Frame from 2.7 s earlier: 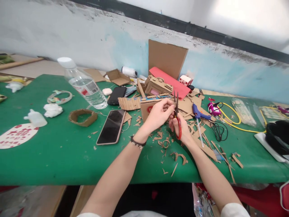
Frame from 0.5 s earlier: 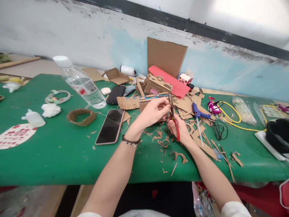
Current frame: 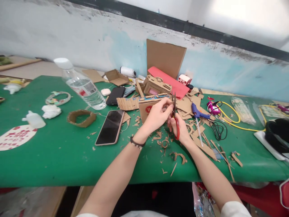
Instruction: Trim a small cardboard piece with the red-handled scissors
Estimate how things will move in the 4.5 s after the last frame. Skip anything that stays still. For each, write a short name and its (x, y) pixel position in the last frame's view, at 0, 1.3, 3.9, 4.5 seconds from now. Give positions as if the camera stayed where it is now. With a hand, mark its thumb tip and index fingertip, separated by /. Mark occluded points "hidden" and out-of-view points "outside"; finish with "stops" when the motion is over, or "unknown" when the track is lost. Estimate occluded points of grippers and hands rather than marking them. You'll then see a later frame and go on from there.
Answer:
left hand: (175, 106)/(173, 109) (169, 108)/(167, 111) (175, 105)/(173, 108) (172, 104)/(169, 108)

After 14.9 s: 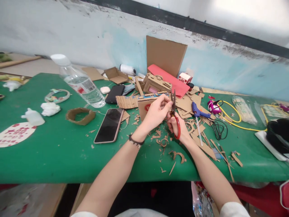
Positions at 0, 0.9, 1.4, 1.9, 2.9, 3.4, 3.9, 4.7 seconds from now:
small cardboard piece: (173, 102) (177, 104) (173, 102) (174, 105) (174, 105) (174, 105) (174, 104) (167, 108)
left hand: (175, 103)/(171, 105) (177, 102)/(173, 101) (173, 98)/(168, 100) (175, 102)/(170, 106) (175, 104)/(172, 107) (174, 104)/(172, 107) (176, 104)/(172, 106) (167, 109)/(165, 110)

